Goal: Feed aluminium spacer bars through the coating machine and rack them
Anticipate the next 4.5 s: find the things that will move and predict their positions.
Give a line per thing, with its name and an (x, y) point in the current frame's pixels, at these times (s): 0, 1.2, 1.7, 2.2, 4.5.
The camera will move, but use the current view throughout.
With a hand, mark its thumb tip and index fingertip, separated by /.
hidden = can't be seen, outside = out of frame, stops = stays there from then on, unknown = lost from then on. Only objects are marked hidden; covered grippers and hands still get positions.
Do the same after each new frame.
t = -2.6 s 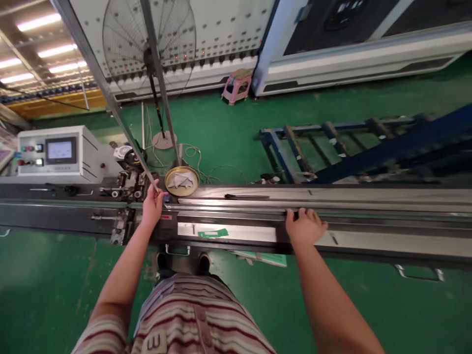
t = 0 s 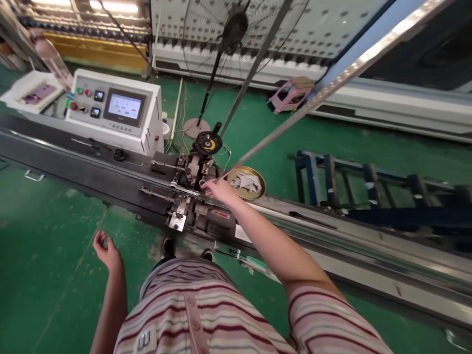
rectangular aluminium spacer bar frame: (206, 193) (377, 210) (466, 261) outside hidden
left hand: (111, 237)/(101, 232) (250, 188)/(227, 161) unknown
right hand: (206, 185)/(201, 187) (367, 201)/(341, 198) outside unknown

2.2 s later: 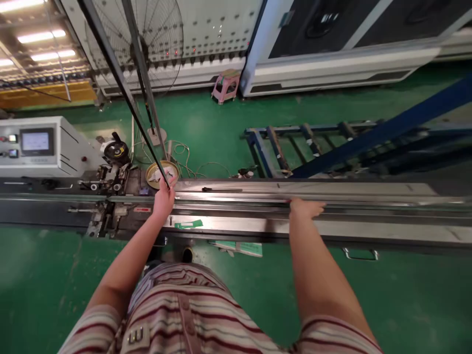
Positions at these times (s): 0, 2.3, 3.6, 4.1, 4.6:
rectangular aluminium spacer bar frame: (236, 200) hidden (120, 191) (230, 197) (201, 198)
left hand: (172, 188)/(164, 171) (36, 232)/(30, 229) (86, 185)/(66, 178) (161, 185)/(150, 169) (135, 186)/(130, 171)

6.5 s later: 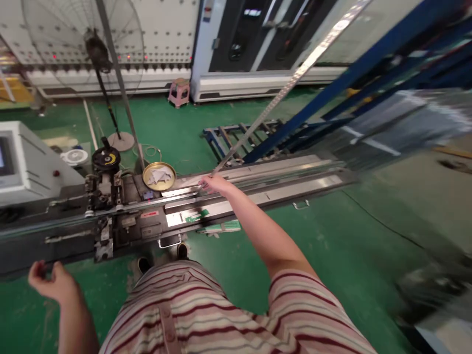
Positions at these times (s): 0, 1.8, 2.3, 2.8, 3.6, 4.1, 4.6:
rectangular aluminium spacer bar frame: (195, 195) (124, 197) (234, 187) (251, 184) (171, 200) (171, 193) (151, 202)
left hand: (70, 253)/(52, 249) (52, 225)/(18, 227) (172, 190)/(147, 184) (201, 182)/(183, 171) (84, 204)/(65, 194) unknown
right hand: (200, 177)/(200, 185) (111, 196)/(108, 206) unknown

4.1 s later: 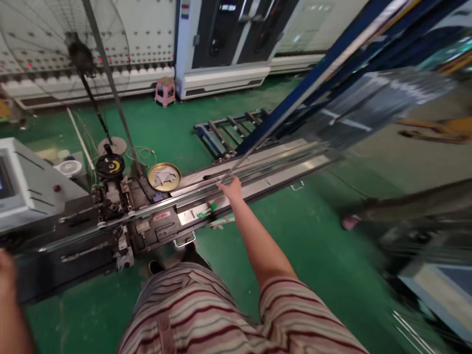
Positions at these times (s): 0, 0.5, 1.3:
rectangular aluminium spacer bar frame: (184, 194) (169, 205) (65, 260)
right hand: (217, 184)/(231, 176) (177, 190)/(177, 194) (72, 246)/(72, 248)

